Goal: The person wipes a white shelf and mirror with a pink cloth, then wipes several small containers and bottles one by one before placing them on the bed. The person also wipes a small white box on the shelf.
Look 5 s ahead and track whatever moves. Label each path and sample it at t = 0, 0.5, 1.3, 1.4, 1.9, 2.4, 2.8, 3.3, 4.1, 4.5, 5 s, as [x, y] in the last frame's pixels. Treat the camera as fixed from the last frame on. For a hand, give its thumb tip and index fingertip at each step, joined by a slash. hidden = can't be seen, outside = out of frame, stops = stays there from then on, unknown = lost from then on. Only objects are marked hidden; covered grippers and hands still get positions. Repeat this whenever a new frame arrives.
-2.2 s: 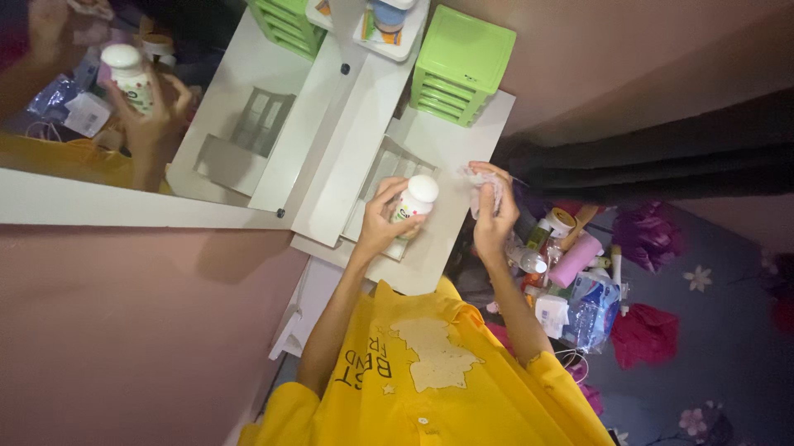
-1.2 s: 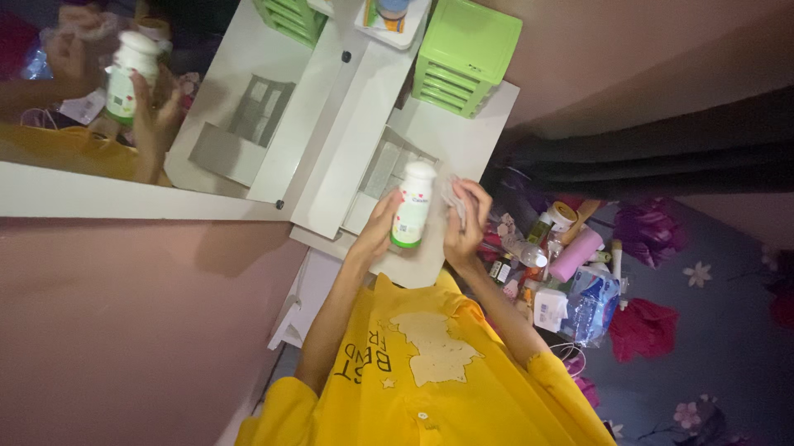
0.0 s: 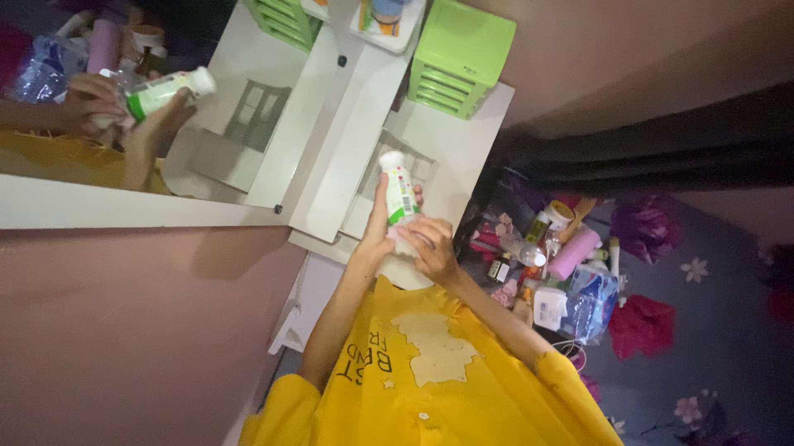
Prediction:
pink cloth: [404, 239] [463, 194] [496, 310] [508, 321] [541, 272] [569, 252] [574, 248] [507, 162] [472, 161] [420, 143] [455, 164]
white bottle with green base: [399, 193] [411, 204] [506, 276] [537, 285] [568, 252] [594, 236] [605, 232] stops
small jar with blue lid: [387, 9] [387, 9] [387, 9] [387, 9] [387, 9] [387, 9] [387, 9] [387, 9] [395, 6] [414, 152] [423, 184]
left hand: [381, 173]/[411, 185] [404, 196]/[421, 198] [477, 279]/[489, 247] [479, 271]/[489, 247] [495, 262]/[501, 259] [485, 227]/[491, 227] [480, 221]/[486, 222] [424, 131]/[423, 123] [406, 29]/outside [424, 164]/[413, 125] [433, 203]/[413, 157]
right hand: [391, 256]/[402, 232] [468, 196]/[466, 179] [527, 293]/[505, 286] [548, 297]/[528, 296] [578, 258]/[558, 255] [602, 231]/[586, 229] [593, 230]/[582, 228] [513, 145]/[510, 140] [481, 149]/[476, 140] [431, 167]/[416, 130] [462, 159]/[455, 150]

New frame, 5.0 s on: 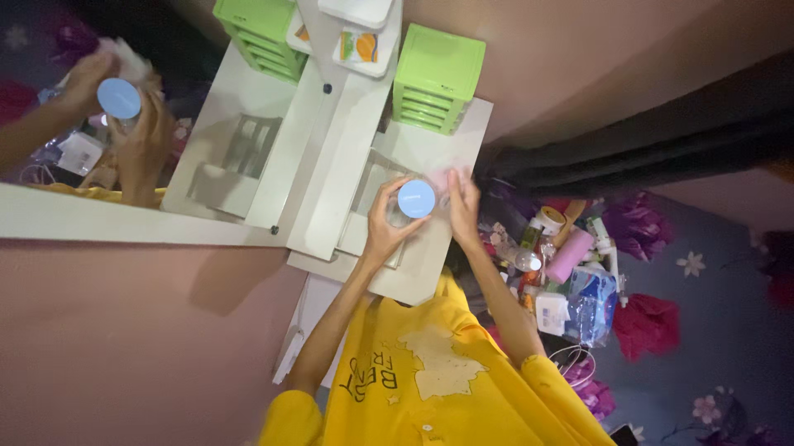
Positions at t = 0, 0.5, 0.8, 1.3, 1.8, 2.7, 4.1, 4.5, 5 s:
pink cloth: [447, 181] [450, 211] [407, 220] [402, 260] [428, 243] [418, 257] [443, 231] [395, 263] [424, 249]
small jar with blue lid: [416, 199] [407, 218] [401, 231] [406, 234] [394, 226] [408, 235] [388, 229] [390, 229] [374, 221]
left hand: [428, 218]/[406, 177] [411, 227]/[405, 197] [393, 220]/[407, 208] [383, 220]/[416, 226] [380, 222]/[394, 207] [405, 236]/[408, 216] [383, 220]/[394, 215] [372, 214]/[390, 204] [386, 224]/[375, 202]
right hand: [453, 176]/[446, 168] [454, 198]/[449, 190] [412, 234]/[407, 216] [401, 268]/[401, 249] [423, 246]/[424, 231] [421, 259]/[423, 245] [442, 241]/[440, 221] [396, 276]/[394, 254] [420, 251]/[419, 236]

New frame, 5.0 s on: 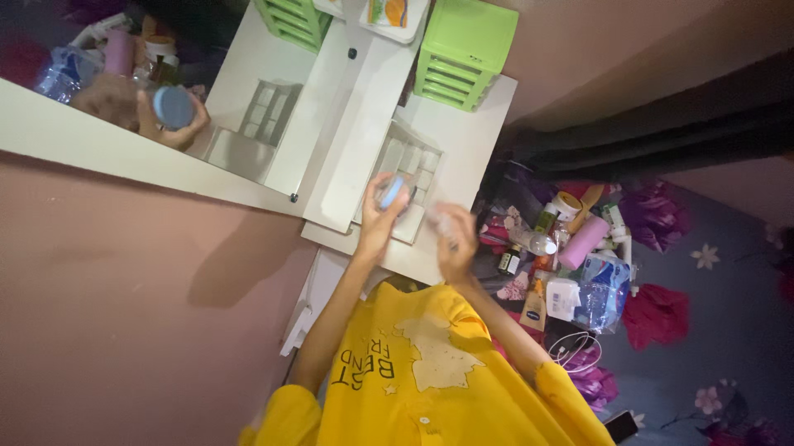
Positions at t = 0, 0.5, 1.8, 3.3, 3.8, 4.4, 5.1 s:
pink cloth: [443, 223] [448, 208] [420, 221] [470, 201] [449, 196] [444, 208] [450, 220]
small jar with blue lid: [395, 192] [412, 212] [410, 210] [418, 215] [427, 215] [423, 217] [430, 221]
left hand: [405, 197]/[394, 174] [431, 227]/[407, 178] [402, 197]/[404, 180] [429, 231]/[417, 187] [432, 239]/[423, 194] [430, 241]/[428, 189] [432, 242]/[433, 198]
right hand: [439, 225]/[439, 210] [441, 213]/[434, 195] [430, 233]/[420, 212] [465, 199]/[463, 195] [440, 197]/[433, 181] [438, 216]/[432, 202] [433, 219]/[431, 208]

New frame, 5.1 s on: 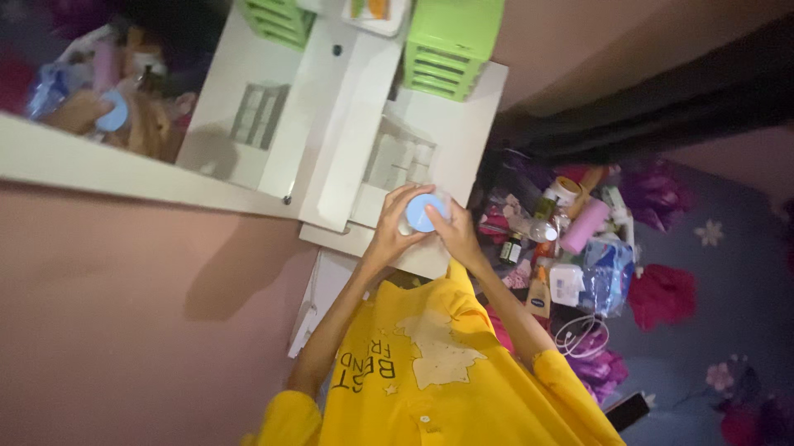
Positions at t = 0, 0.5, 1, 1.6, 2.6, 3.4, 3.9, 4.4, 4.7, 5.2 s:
pink cloth: [447, 211] [445, 239] [509, 304] [504, 311] [500, 250] [433, 117] [355, 17] [411, 124] [449, 118] [461, 165]
small jar with blue lid: [426, 213] [439, 232] [521, 297] [519, 307] [514, 276] stops
orange, white and green packet: [370, 7] [370, 7] [370, 7] [370, 7] [370, 7] [370, 7] [384, 69] [396, 122] [422, 133] [413, 143]
left hand: [430, 234]/[428, 189] [422, 242]/[441, 209] [471, 280]/[481, 254] [470, 265]/[476, 255] [406, 227]/[423, 190] [403, 168]/[393, 146] [378, 155]/[375, 141] [391, 134]/[390, 124] [408, 147]/[415, 138] [391, 154]/[402, 140]
right hand: [429, 211]/[428, 199] [423, 249]/[446, 216] [508, 278]/[518, 285] [512, 284]/[520, 292] [491, 232]/[504, 225] [421, 114]/[424, 102] [354, 33]/outside [399, 128]/[400, 125] [442, 124]/[445, 98] [458, 169]/[463, 146]

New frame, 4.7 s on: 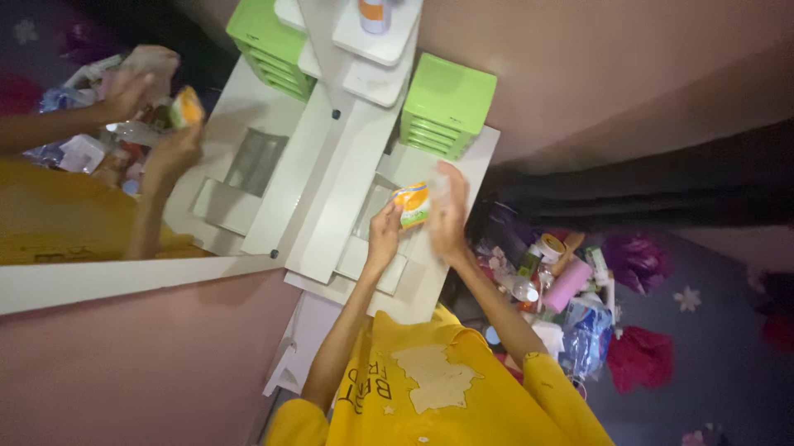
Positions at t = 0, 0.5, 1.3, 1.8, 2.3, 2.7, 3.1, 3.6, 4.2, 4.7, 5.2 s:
pink cloth: [440, 190] [449, 232] [403, 239] [401, 243] [393, 263] [404, 261] [407, 248] [427, 237] [420, 247] [446, 240] [437, 289]
orange, white and green packet: [413, 204] [402, 220] [394, 256] [391, 255] [397, 242] [403, 241] [405, 237] [404, 246] [413, 254] [416, 259] [425, 263]
left hand: [400, 206]/[408, 197] [382, 218]/[394, 203] [376, 230]/[420, 221] [370, 226]/[426, 220] [366, 219]/[420, 211] [376, 215]/[429, 211] [381, 216]/[433, 213] [380, 217]/[425, 214] [410, 228]/[426, 214] [410, 246]/[413, 241] [403, 249]/[410, 243]
right hand: [433, 195]/[438, 171] [446, 236]/[453, 214] [404, 254]/[401, 237] [402, 263]/[398, 245] [398, 271]/[391, 252] [409, 271]/[399, 252] [408, 264]/[402, 245] [425, 248]/[425, 229] [421, 253]/[424, 234] [438, 240]/[441, 226] [447, 278]/[440, 268]

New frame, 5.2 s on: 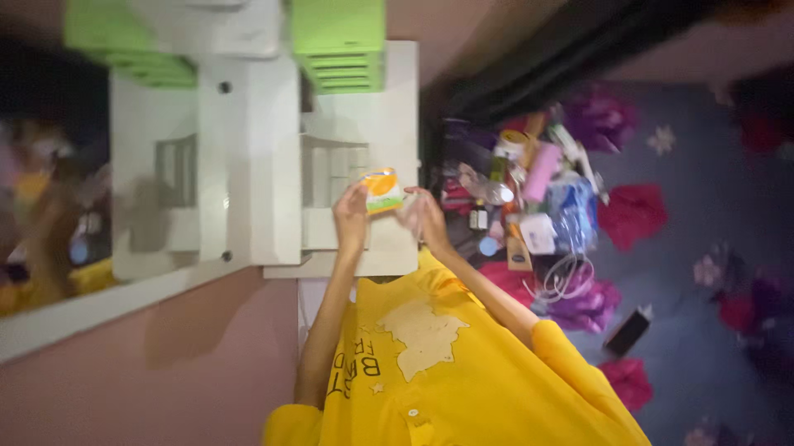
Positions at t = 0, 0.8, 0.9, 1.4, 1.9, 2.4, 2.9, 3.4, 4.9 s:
pink cloth: [411, 214] [544, 244] [536, 223] [393, 89] [393, 102] [388, 97] [370, 170] [355, 174] [360, 213]
white canister with orange label: hidden outside outside outside outside [316, 125] [330, 166] [346, 182] [335, 174]
left hand: [363, 189]/[369, 181] [432, 196]/[437, 193] [426, 189]/[432, 185] [284, 58]/[275, 52] outside [302, 131]/[325, 126] [310, 163]/[341, 160] [328, 177]/[350, 173] [333, 170]/[349, 165]
right hand: [416, 200]/[406, 194] [556, 219]/[549, 227] [549, 197]/[544, 202] [389, 84]/[384, 76] [390, 91]/[385, 86] [382, 96]/[383, 73] [372, 176]/[363, 150] [365, 198]/[343, 188] [373, 220]/[352, 197]

